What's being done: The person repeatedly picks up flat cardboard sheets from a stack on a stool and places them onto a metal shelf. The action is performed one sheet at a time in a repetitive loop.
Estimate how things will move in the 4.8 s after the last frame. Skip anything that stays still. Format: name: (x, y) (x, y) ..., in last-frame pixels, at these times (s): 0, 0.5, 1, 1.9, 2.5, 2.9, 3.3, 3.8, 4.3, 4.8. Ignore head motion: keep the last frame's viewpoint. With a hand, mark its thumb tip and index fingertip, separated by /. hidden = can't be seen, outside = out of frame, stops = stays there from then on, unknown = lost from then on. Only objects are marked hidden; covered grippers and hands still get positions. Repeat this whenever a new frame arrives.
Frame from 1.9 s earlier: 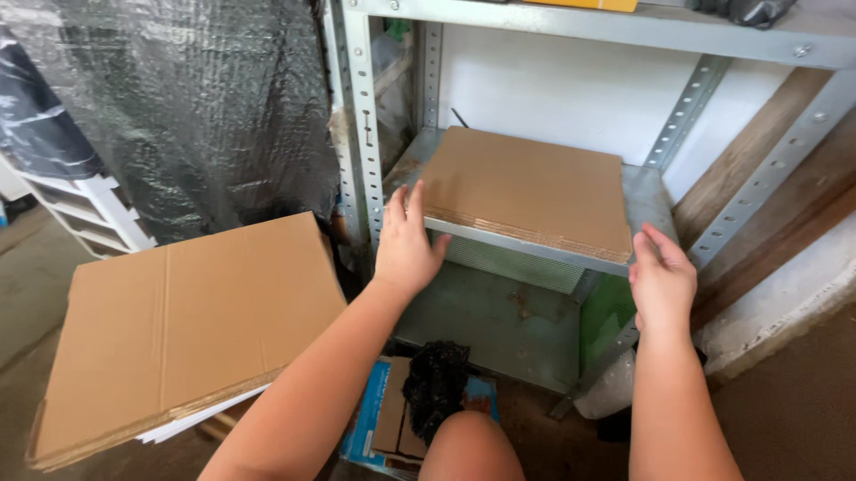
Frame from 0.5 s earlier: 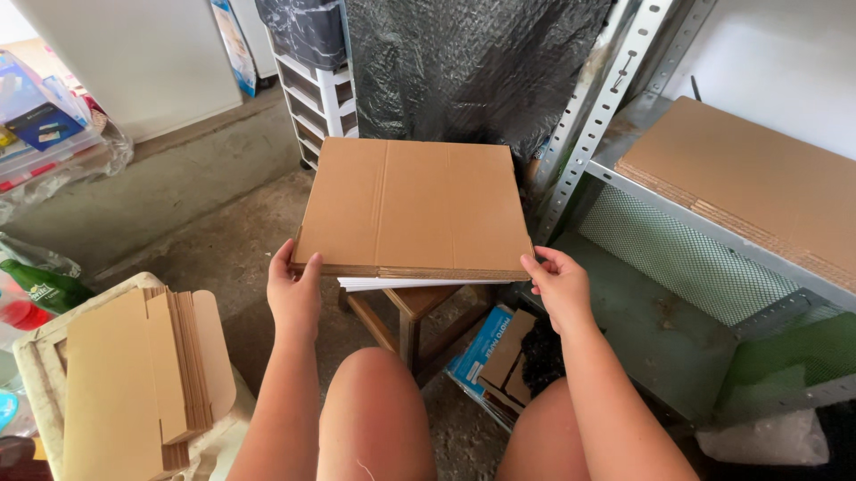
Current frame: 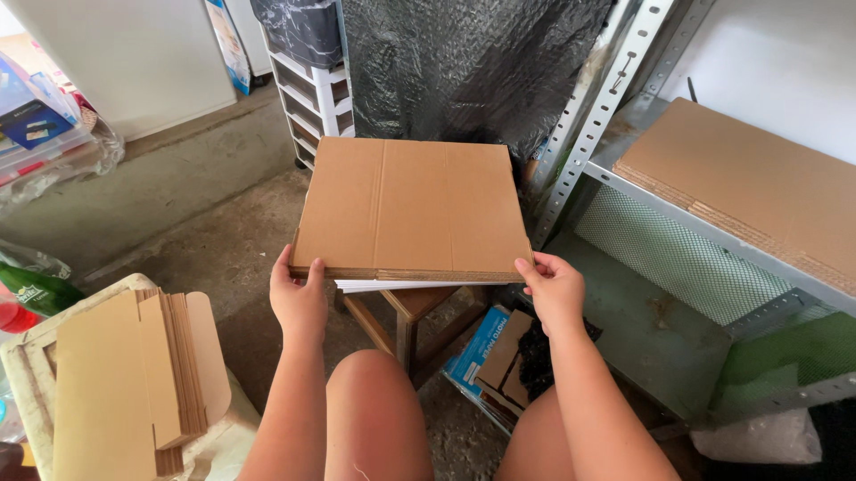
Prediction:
flat brown cardboard sheet: (411, 204) (410, 205) (409, 209) (410, 230) (411, 230) (438, 247) (575, 277) (753, 275) (813, 228) (805, 159)
left hand: (320, 263)/(289, 248) (318, 261)/(287, 247) (315, 267)/(286, 250) (306, 292)/(275, 268) (307, 293)/(284, 265) (314, 313)/(290, 275) (427, 314)/(406, 263) (597, 287)/(560, 224) (655, 236)/(613, 199) (671, 165)/(635, 131)
right hand: (518, 260)/(532, 255) (518, 263)/(535, 261) (521, 265)/(533, 265) (532, 289)/(548, 262) (533, 290)/(539, 267) (584, 324)/(589, 295) (753, 424)/(766, 382) outside outside outside

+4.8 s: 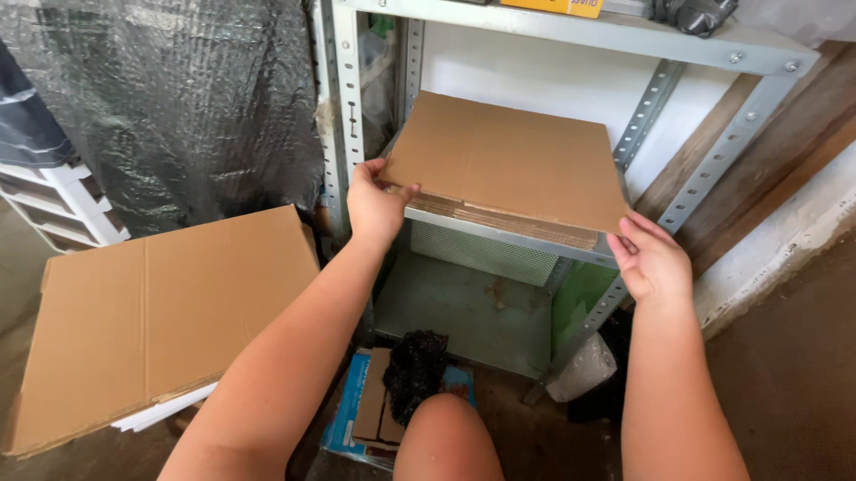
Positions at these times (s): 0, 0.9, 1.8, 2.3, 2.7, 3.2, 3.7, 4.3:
flat brown cardboard sheet: (506, 160) (500, 166) (502, 176) (501, 175) (504, 174) (495, 181) stops
flat brown cardboard sheet: (167, 321) (167, 321) (167, 321) (167, 321) (167, 321) (167, 321) (167, 321) (189, 304)
left hand: (419, 188)/(383, 165) (411, 194)/(395, 180) (412, 199)/(400, 190) (402, 202)/(401, 187) (407, 218)/(401, 185) (336, 263)/(329, 228) (35, 403)/(6, 393) (117, 427)/(53, 403)
right hand: (624, 218)/(631, 214) (591, 214)/(604, 211) (591, 229)/(602, 226) (587, 230)/(588, 228) (590, 231)/(589, 228) (522, 224)/(520, 212) (384, 269)/(381, 260) (300, 344)/(319, 299)

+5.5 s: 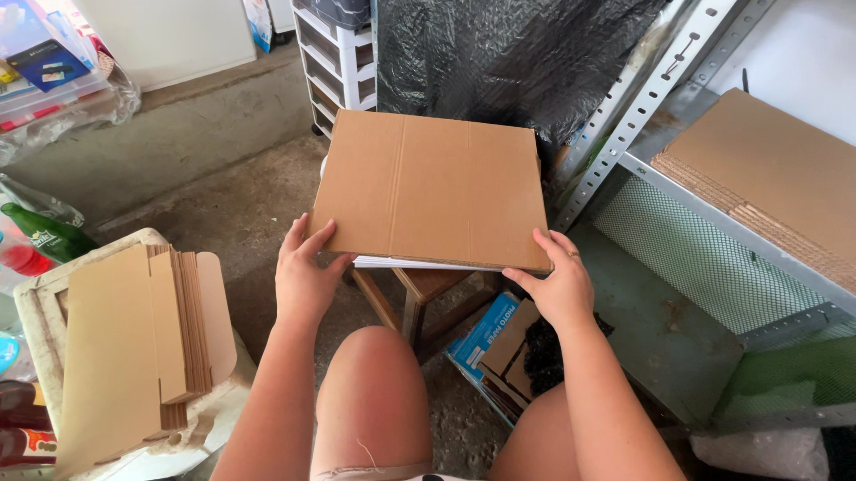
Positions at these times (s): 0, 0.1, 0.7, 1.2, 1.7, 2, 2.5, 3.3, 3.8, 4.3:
flat brown cardboard sheet: (431, 187) (431, 188) (431, 189) (435, 197) (435, 200) (435, 202) (434, 202) (501, 230) (758, 282) outside
left hand: (355, 259)/(332, 224) (355, 259)/(332, 225) (353, 266)/(331, 230) (353, 279)/(326, 244) (322, 257)/(300, 231) (323, 258)/(299, 231) (323, 254)/(299, 227) (361, 274)/(342, 238) (563, 296)/(543, 219) (692, 208)/(665, 174)
right hand: (505, 273)/(536, 232) (505, 273)/(536, 233) (508, 278)/(539, 238) (513, 297)/(546, 246) (545, 270)/(562, 249) (545, 270)/(559, 250) (552, 269)/(557, 252) (640, 341)/(651, 306) outside outside

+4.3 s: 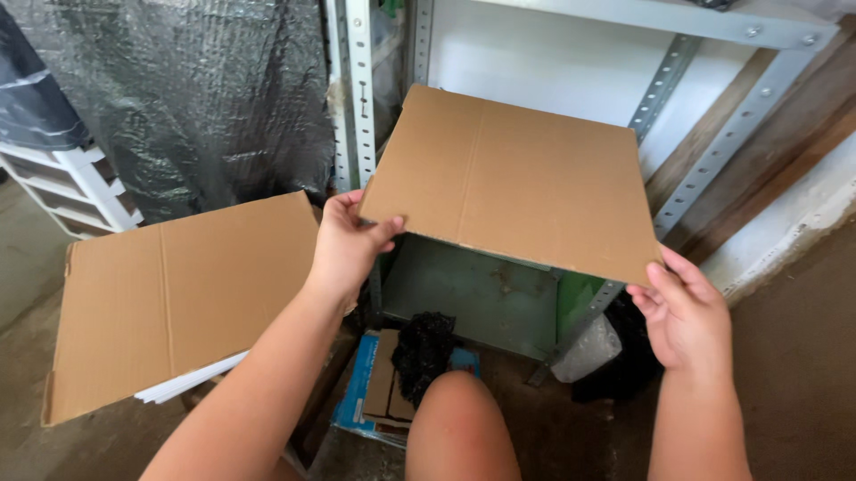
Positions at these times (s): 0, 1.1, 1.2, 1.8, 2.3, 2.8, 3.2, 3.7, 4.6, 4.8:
flat brown cardboard sheet: (515, 180) (509, 141) (507, 143) (510, 154) (510, 156) (512, 156) (511, 164) stops
flat brown cardboard sheet: (190, 297) (190, 297) (190, 297) (190, 297) (190, 297) (190, 297) (190, 297) (190, 297) (216, 285) (217, 284)
left hand: (403, 217)/(378, 197) (416, 166)/(394, 153) (417, 169)/(395, 157) (424, 176)/(403, 165) (424, 179)/(402, 167) (420, 176)/(399, 167) (412, 209)/(402, 194) (163, 359)/(148, 347) (91, 401)/(53, 398) (92, 402)/(53, 398)
right hand: (652, 270)/(660, 249) (600, 191)/(612, 189) (597, 193)/(609, 191) (597, 202)/(607, 200) (598, 206)/(608, 204) (597, 208)/(606, 203) (577, 209)/(584, 207) (453, 257)/(453, 251) (343, 305)/(358, 289) (345, 302)/(359, 287)

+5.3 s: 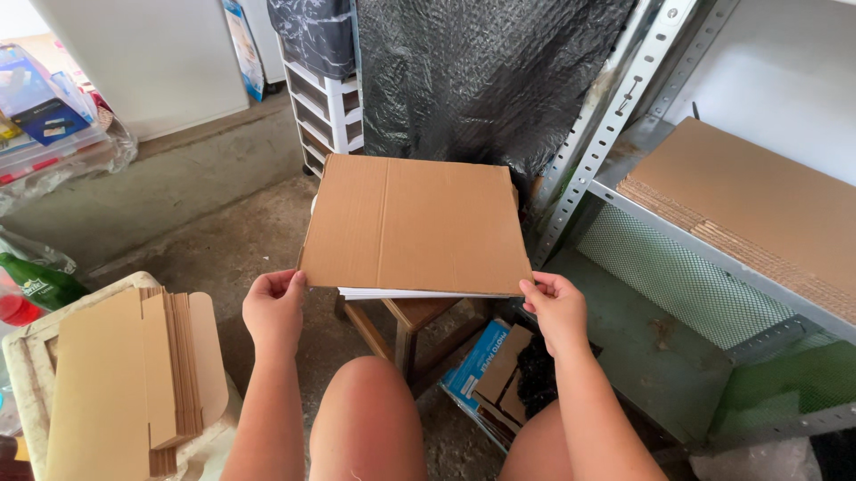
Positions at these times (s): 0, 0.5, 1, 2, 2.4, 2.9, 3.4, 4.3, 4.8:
flat brown cardboard sheet: (416, 223) (417, 221) (418, 224) (417, 265) (416, 270) (444, 281) (615, 306) (807, 241) (810, 187)
left hand: (304, 277)/(296, 276) (302, 273)/(296, 275) (301, 276)/(295, 281) (298, 317)/(283, 293) (298, 325)/(287, 300) (317, 329)/(308, 297) (465, 332)/(450, 280) (645, 255)/(614, 213) (667, 201)/(650, 168)
right hand: (521, 281)/(534, 274) (526, 278)/(533, 277) (530, 283)/(537, 284) (543, 326)/(551, 303) (541, 337)/(543, 313) (584, 363)/(585, 334) (803, 468)/(813, 424) outside outside

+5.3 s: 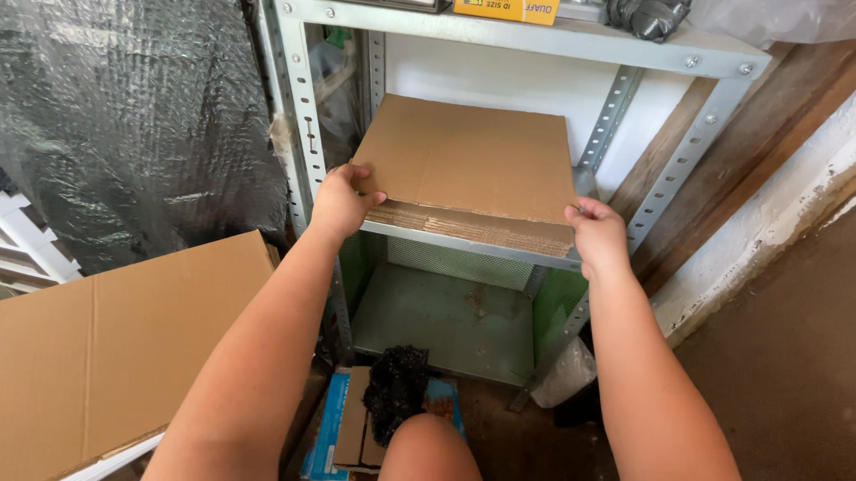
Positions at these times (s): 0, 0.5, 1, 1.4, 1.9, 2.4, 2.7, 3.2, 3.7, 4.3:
flat brown cardboard sheet: (468, 156) (468, 169) (469, 180) (470, 179) (470, 182) (473, 181) (473, 182) (471, 190) stops
left hand: (381, 199)/(365, 178) (388, 205)/(372, 186) (390, 211)/(376, 193) (389, 211)/(377, 193) (389, 210)/(378, 193) (395, 213)/(378, 199) (400, 225)/(376, 199) (308, 325)/(290, 283) outside outside
right hand: (565, 207)/(578, 200) (556, 221)/(568, 214) (556, 228)/(567, 222) (558, 231)/(567, 225) (561, 232)/(571, 222) (561, 230)/(566, 233) (560, 230)/(565, 235) (533, 236)/(540, 233) (374, 299)/(372, 291) (300, 353)/(310, 333)

